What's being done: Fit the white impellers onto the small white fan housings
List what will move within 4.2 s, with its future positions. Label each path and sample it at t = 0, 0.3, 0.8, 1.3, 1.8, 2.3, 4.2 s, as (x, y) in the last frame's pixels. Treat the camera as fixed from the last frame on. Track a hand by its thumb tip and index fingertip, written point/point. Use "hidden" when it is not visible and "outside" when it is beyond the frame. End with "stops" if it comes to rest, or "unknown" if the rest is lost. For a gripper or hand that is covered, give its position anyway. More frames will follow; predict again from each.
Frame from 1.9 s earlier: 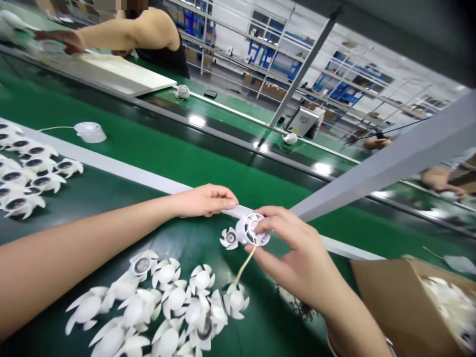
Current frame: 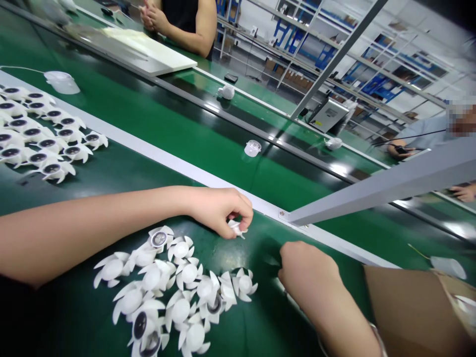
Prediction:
white impeller: (237, 228) (241, 230) (243, 234) (242, 233) (244, 233) (248, 225) (247, 229)
white fan housing with wire: (448, 267) (448, 267) (448, 267) (448, 267) (448, 267) (448, 267) (309, 261)
left hand: (231, 234)/(239, 235) (237, 246)/(263, 223) (234, 241)/(249, 224) (234, 241)/(249, 224) (235, 241)/(248, 225) (244, 231)/(249, 231) (242, 236)/(252, 228)
right hand: (296, 270)/(288, 271) (285, 248)/(285, 256) (249, 235)/(247, 236) (249, 233)/(247, 233) (267, 250)/(257, 247) (337, 218)/(334, 222) (315, 215)/(313, 208)

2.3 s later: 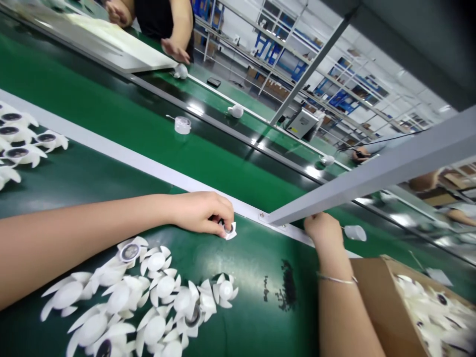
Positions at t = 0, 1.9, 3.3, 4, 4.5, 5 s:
white fan housing with wire: (356, 233) (286, 262) hidden hidden hidden (249, 196)
white impeller: (225, 290) (225, 290) (225, 290) (225, 290) (224, 296) (226, 274)
left hand: (225, 237)/(230, 236) (222, 241)/(233, 233) (215, 244)/(244, 187) (215, 218)/(234, 165) (215, 312)/(218, 304) (215, 311)/(229, 295)
right hand: (310, 217)/(308, 221) (288, 217)/(286, 210) (214, 207)/(209, 212) (215, 208)/(213, 209) unknown

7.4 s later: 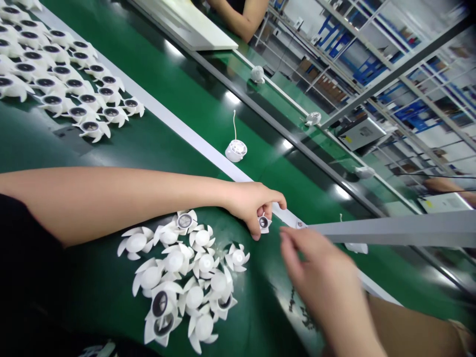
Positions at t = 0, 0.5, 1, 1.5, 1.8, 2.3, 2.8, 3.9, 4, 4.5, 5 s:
white fan housing with wire: (357, 247) (322, 238) (292, 231) (266, 225) (266, 226) (290, 193) (284, 156) stops
white impeller: (237, 257) (237, 257) (237, 257) (237, 257) (237, 257) (237, 257) (241, 260) (265, 223) (265, 223) (263, 234) (263, 238)
left hand: (256, 241)/(285, 211) (257, 241)/(282, 215) (291, 217)/(290, 201) (267, 225)/(279, 205) (268, 226)/(275, 208) (288, 203)/(278, 176) (238, 266)/(252, 264) (263, 232)/(264, 227) (263, 232)/(265, 226) (253, 240)/(276, 228) (257, 246)/(268, 235)
right hand: (279, 240)/(272, 233) (345, 241)/(347, 223) unknown

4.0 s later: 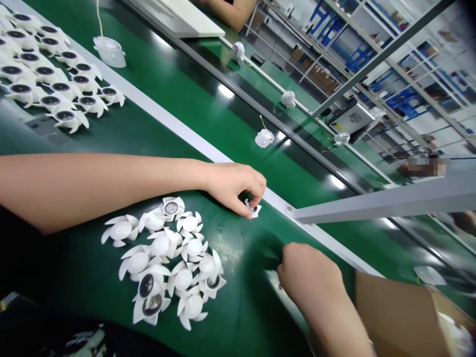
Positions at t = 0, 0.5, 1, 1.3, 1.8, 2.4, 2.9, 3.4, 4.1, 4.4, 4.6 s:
white impeller: (253, 208) (251, 219) (252, 223) (252, 223) (252, 222) (253, 222) (253, 222) (253, 222) (253, 221) (253, 223) (253, 227)
white fan housing with wire: (430, 275) (430, 275) (430, 275) (430, 275) (430, 275) (430, 275) (430, 275) (430, 275) (359, 233) (323, 230) (272, 227)
left hand: (249, 216)/(252, 210) (241, 224)/(263, 212) (245, 229)/(255, 219) (244, 230)/(256, 219) (243, 229)/(257, 217) (243, 229)/(258, 217) (243, 229)/(258, 216) (243, 228)/(257, 217) (244, 229)/(257, 217) (241, 229)/(261, 217) (239, 231)/(264, 216)
right hand: (296, 269)/(291, 275) (272, 230)/(272, 234) (257, 224)/(257, 227) (255, 232)/(255, 238) (341, 221)/(340, 230) (331, 219)/(330, 224) (337, 223)/(346, 226) (344, 234)/(346, 240) (424, 246)/(447, 238) unknown

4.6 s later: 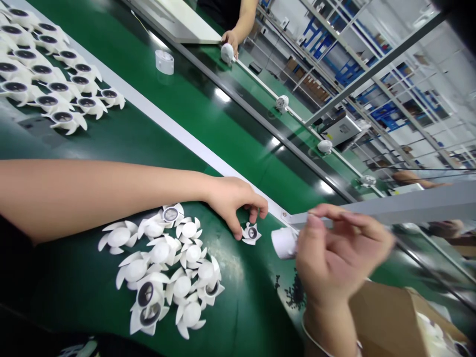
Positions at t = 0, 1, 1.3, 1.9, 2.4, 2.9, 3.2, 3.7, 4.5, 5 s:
white fan housing with wire: (285, 242) (272, 232) (259, 236) (242, 240) (246, 241) (273, 220) (215, 127) stops
white impeller: (208, 272) (208, 272) (208, 272) (208, 272) (208, 272) (215, 276) (222, 262) (234, 244) (250, 235) (248, 234)
left hand: (237, 237)/(262, 222) (242, 236)/(258, 224) (247, 216)/(257, 221) (251, 236)/(249, 220) (251, 235)/(247, 217) (200, 300)/(230, 287) (213, 272)/(228, 279) (224, 252)/(243, 249) (248, 251)/(264, 229) (243, 252)/(258, 227)
right hand: (311, 223)/(343, 216) (278, 213)/(286, 230) (268, 212)/(278, 234) (257, 214)/(258, 232) (256, 210)/(256, 229) (284, 219)/(287, 238) (291, 228)/(289, 228) (292, 275)/(291, 288) (259, 243)/(260, 252) (255, 241)/(256, 251)

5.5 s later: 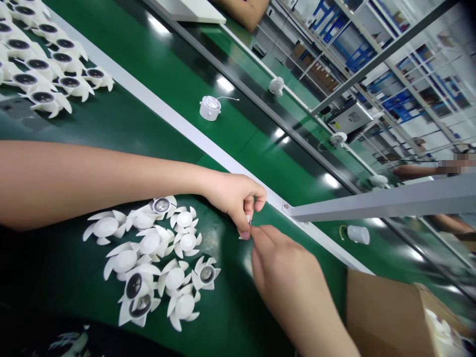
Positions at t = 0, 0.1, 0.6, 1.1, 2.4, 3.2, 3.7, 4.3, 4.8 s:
white fan housing with wire: (358, 234) (358, 234) (348, 224) (371, 223) (264, 207) (259, 156) stops
white impeller: (206, 274) (206, 274) (206, 274) (206, 274) (206, 274) (223, 251) (239, 238) (240, 238) (243, 236)
left hand: (245, 240)/(256, 213) (245, 233)/(255, 210) (246, 230)/(262, 211) (263, 205)/(265, 200) (234, 256)/(223, 222) (225, 259)/(231, 238) (244, 249)/(244, 232) (232, 247)/(237, 232) (232, 246)/(238, 234)
right hand: (269, 245)/(258, 245) (314, 242)/(306, 245) (335, 229)/(335, 220) (315, 233)/(324, 217) (275, 226)/(268, 213) (294, 269)/(291, 282) (270, 243)/(269, 253) (247, 238)/(244, 243) (252, 251)/(241, 253)

